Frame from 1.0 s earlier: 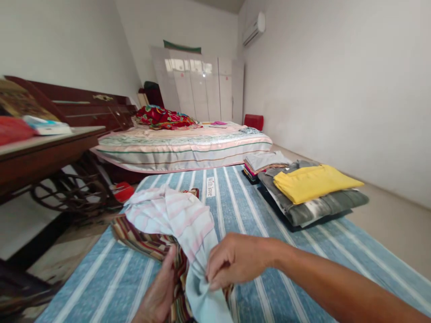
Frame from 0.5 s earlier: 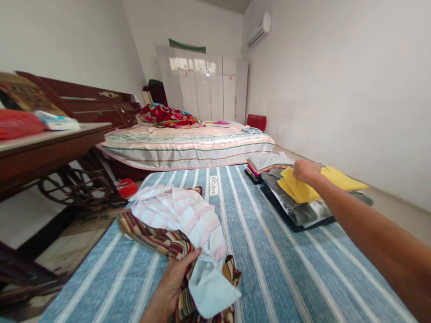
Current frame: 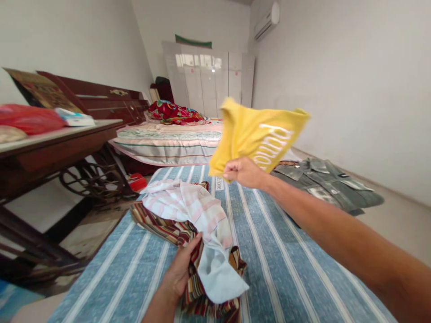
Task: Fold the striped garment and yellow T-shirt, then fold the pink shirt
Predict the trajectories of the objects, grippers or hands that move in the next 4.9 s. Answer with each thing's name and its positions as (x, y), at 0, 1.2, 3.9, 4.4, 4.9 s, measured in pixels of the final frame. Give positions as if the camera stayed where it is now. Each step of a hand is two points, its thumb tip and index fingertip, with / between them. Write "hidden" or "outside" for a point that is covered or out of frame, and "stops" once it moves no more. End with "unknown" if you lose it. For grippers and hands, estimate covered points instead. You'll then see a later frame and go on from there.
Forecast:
red and brown striped garment: (178, 233) (43, 291) hidden hidden hidden
yellow T-shirt: (259, 136) hidden outside outside hidden
left hand: (204, 234)/(207, 232) outside unknown
right hand: (228, 168)/(233, 173) (223, 290)/(222, 287) (218, 292)/(215, 295) (218, 295)/(215, 299) (219, 315)/(217, 312)

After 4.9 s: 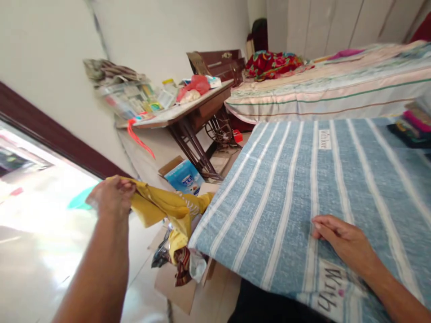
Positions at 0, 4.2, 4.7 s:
yellow T-shirt: (172, 211) (312, 156) (316, 184)
left hand: (119, 178)/(120, 177) (276, 178)/(272, 180) (257, 188)/(253, 191)
right hand: (316, 226)/(312, 224) (298, 193)/(296, 193) outside

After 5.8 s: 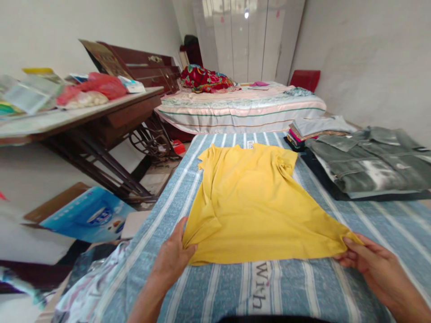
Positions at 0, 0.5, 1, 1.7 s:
left hand: (192, 243)/(186, 218) (169, 239)/(171, 236) (161, 239)/(161, 232) (172, 247)/(163, 255)
right hand: (342, 242)/(341, 239) (338, 224)/(337, 221) (346, 231)/(343, 230) (327, 260)/(319, 248)

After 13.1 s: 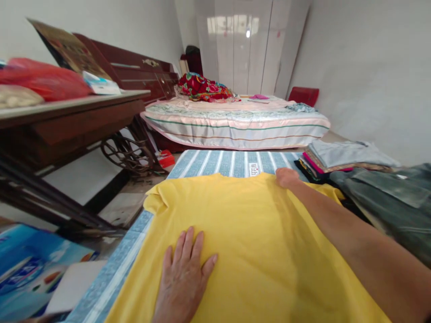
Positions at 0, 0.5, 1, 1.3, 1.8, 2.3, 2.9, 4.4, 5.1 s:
yellow T-shirt: (244, 262) (240, 247) (244, 276) stops
left hand: (210, 258)/(201, 236) (206, 256)/(199, 235) (209, 252)/(200, 232) (212, 253)/(202, 233) (214, 254)/(204, 235) (266, 258)/(252, 231) (333, 305)/(302, 255) outside/(362, 294) outside/(392, 319)

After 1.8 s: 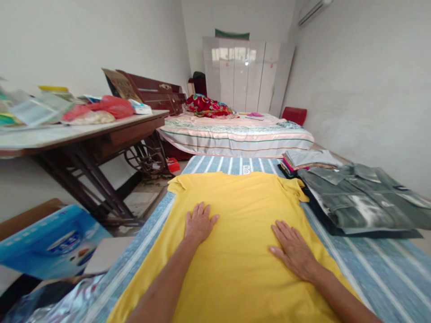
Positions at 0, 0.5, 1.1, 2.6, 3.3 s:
left hand: (215, 216)/(209, 207) (248, 215)/(240, 204) (283, 235)/(272, 217) (313, 252)/(302, 233) (335, 270)/(316, 244)
right hand: (270, 247)/(271, 227) (294, 266)/(295, 245) (340, 272)/(340, 276) (347, 276)/(346, 272) (347, 275)/(345, 265)

